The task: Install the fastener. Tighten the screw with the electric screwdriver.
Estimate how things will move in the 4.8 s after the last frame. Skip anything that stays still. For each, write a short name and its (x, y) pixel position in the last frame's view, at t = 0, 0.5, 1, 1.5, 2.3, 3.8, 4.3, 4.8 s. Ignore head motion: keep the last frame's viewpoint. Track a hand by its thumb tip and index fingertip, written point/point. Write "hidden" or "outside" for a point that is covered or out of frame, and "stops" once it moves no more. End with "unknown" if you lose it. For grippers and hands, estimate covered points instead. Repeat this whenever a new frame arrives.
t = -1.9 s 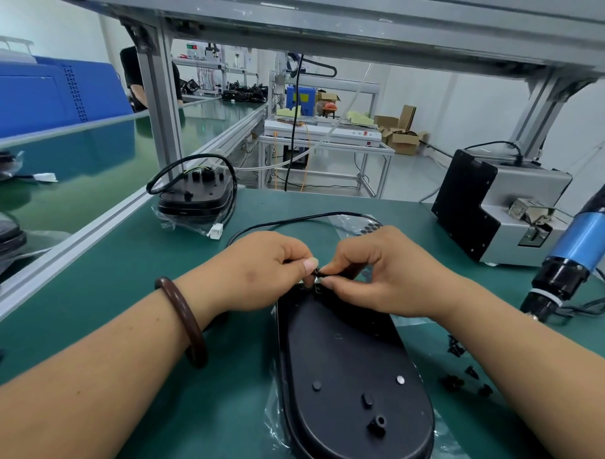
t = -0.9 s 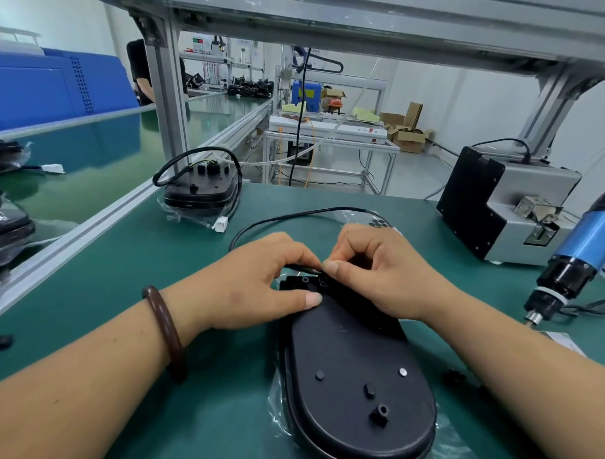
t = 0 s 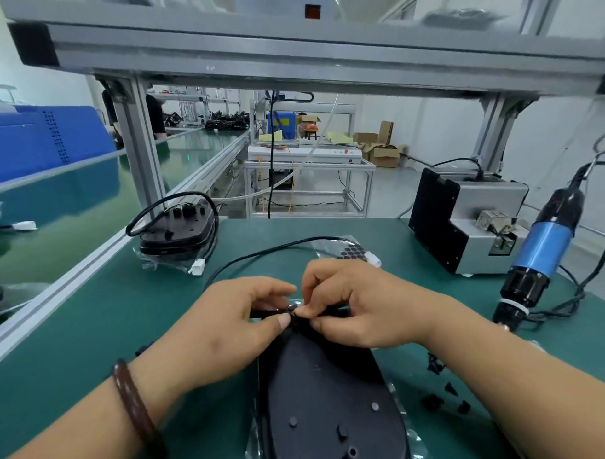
black oval plastic base: (329, 397) (326, 388) (326, 387) (327, 386) (327, 388) (323, 386) (330, 396) (330, 399)
blue and black electric screwdriver: (543, 250) (543, 250) (543, 250) (543, 250) (543, 250) (535, 247) (573, 164) (373, 138)
black cable with white connector: (265, 252) (261, 250) (258, 249) (257, 251) (255, 253) (258, 258) (249, 256) (237, 260)
left hand: (292, 319)/(308, 299) (284, 307)/(302, 312) (286, 301)/(307, 294) (309, 325)/(315, 312) (308, 325)/(307, 307) (305, 334)/(306, 322) (306, 324)/(305, 311) (309, 325)/(302, 314)
right hand: (308, 319)/(308, 324) (307, 315)/(306, 322) (306, 315)/(308, 319) (313, 312)/(305, 315) (309, 305)/(312, 313) (511, 234)/(537, 263) (525, 147)/(544, 159) (306, 151)/(330, 141)

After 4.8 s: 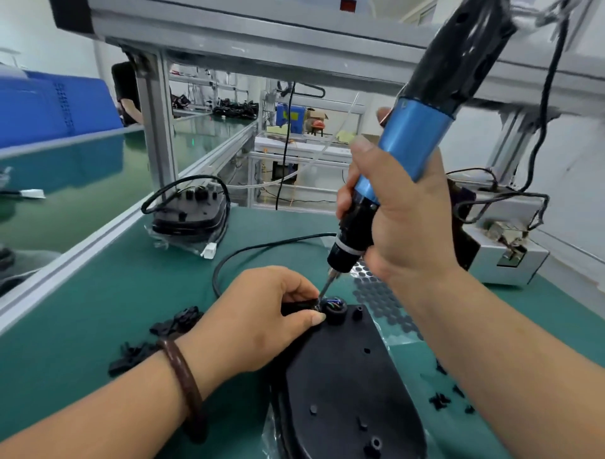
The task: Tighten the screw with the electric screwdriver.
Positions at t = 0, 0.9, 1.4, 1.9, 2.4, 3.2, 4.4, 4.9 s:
blue and black electric screwdriver: (411, 137) (367, 160) (374, 162) (377, 163) (366, 162) (378, 168) (371, 180) (374, 175)
right hand: (350, 142)/(374, 135) (332, 154)/(354, 144) (336, 155)/(358, 145) (338, 156)/(357, 139) (326, 156)/(341, 136) (338, 155)/(354, 148) (334, 157)/(350, 151) (341, 155)/(356, 154)

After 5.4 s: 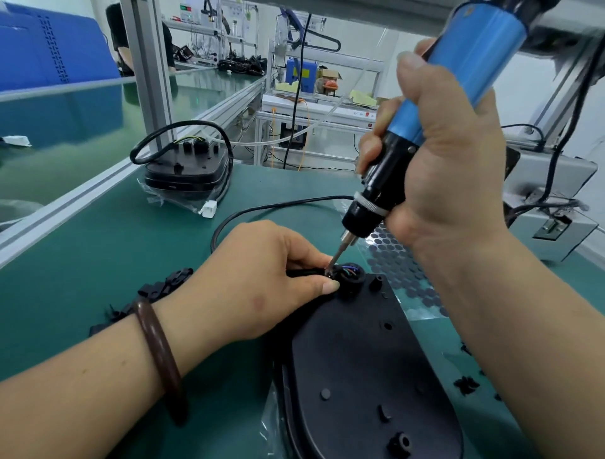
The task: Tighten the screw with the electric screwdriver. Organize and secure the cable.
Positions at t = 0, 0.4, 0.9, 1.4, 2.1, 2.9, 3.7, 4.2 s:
black oval plastic base: (363, 371) (365, 370) (365, 370) (363, 371) (356, 369) (342, 374) (338, 373) (333, 340)
blue and black electric screwdriver: (463, 66) (450, 56) hidden hidden hidden hidden hidden outside
black cable with white connector: (263, 207) (263, 207) (264, 207) (262, 206) (247, 203) (252, 210) (249, 209) (257, 205)
left hand: (342, 285)/(344, 269) (341, 284)/(345, 268) (341, 283)/(340, 264) (332, 288)/(346, 264) (325, 259)/(337, 259) (316, 264)/(332, 277) (344, 293)/(328, 275) (347, 295)/(355, 269)
right hand: (390, 73)/(412, 85) (381, 65)/(406, 70) (353, 73)/(384, 66) (348, 89)/(361, 62) (346, 91)/(356, 51) (314, 129)/(321, 78) (324, 121)/(324, 76) (497, 73)/(480, 99)

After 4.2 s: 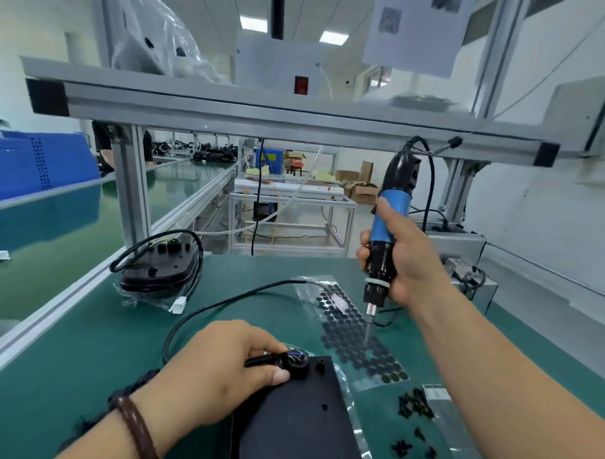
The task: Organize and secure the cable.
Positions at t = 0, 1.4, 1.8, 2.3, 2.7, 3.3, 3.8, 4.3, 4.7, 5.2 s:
blue and black electric screwdriver: (389, 222) (504, 303) stops
clear sheet of black round stickers: (352, 333) (341, 308) (333, 306) (336, 309) (351, 314) (357, 329) stops
black cable with white connector: (217, 304) (228, 294) stops
left hand: (293, 376)/(297, 352) (293, 309)/(289, 309) (317, 313)/(330, 317) (311, 307)/(298, 309) (328, 319)/(335, 313) (323, 308)/(307, 281) (324, 304)/(315, 280) (324, 303)/(313, 278) (322, 302)/(313, 277) (324, 299)/(330, 277)
right hand: (374, 201)/(373, 213) (319, 338)/(353, 346) (323, 331)/(336, 330) (328, 354)/(341, 327) (337, 334)/(345, 294) (328, 299)/(317, 295) (331, 297)/(333, 297) (332, 295)/(333, 295) (331, 294)/(330, 293) (332, 292)/(331, 285)

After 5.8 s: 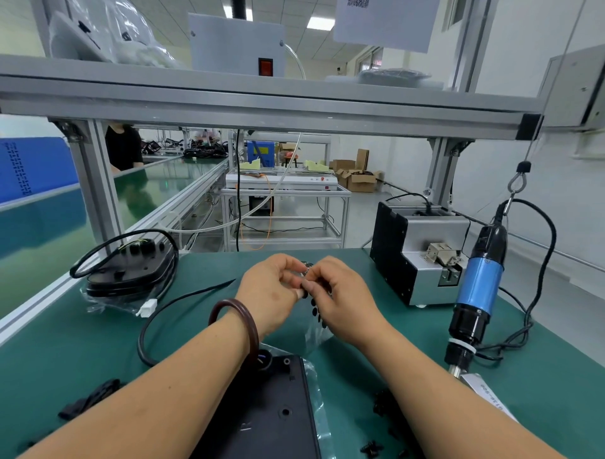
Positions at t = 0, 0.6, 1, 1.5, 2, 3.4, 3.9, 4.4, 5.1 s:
black oval plastic base: (261, 418) (261, 418) (261, 418) (261, 418) (273, 434) (279, 455) (284, 458) outside (268, 457)
clear sheet of black round stickers: (316, 316) (305, 311) (259, 368) stops
small black round sticker: (304, 283) (307, 280) (286, 298) hidden hidden hidden hidden hidden hidden
left hand: (301, 291)/(306, 271) (272, 295)/(287, 280) (255, 322)/(273, 317) (239, 374)/(239, 362) (250, 384)/(235, 378) (249, 428)/(251, 438) (260, 436)/outside (256, 445)/outside (131, 380)/(139, 349)
right hand: (306, 282)/(307, 286) (307, 277)/(310, 285) (281, 299)/(285, 304) (286, 384)/(289, 388) (293, 400)/(293, 409) (290, 381)/(286, 403) (289, 383)/(286, 402) (289, 340)/(284, 370) (304, 272)/(308, 283)

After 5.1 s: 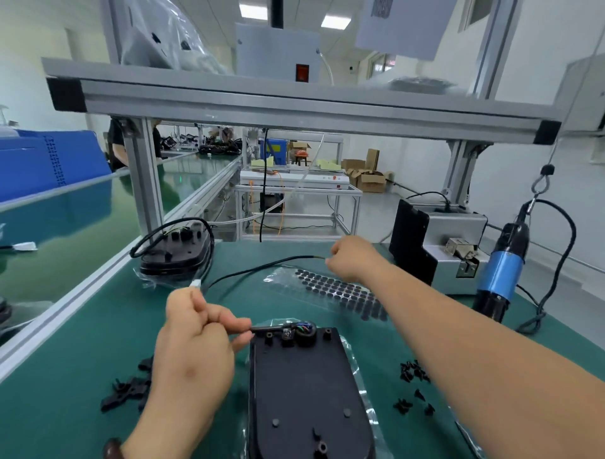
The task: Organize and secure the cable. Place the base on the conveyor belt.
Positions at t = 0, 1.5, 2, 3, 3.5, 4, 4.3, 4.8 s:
black oval plastic base: (304, 397) (304, 397) (279, 379) (300, 387) (211, 344) outside outside outside
black cable with white connector: (246, 272) (358, 308) (168, 430) outside (268, 407) outside outside outside
left hand: (201, 337)/(217, 308) (367, 352)/(349, 380) (355, 353)/(358, 346) (240, 379)/(263, 378) (97, 346)/(125, 314) unknown
right hand: (334, 260)/(336, 270) (313, 245)/(322, 251) (306, 258)/(294, 270) (334, 349)/(323, 345) (210, 295)/(195, 283) outside outside outside

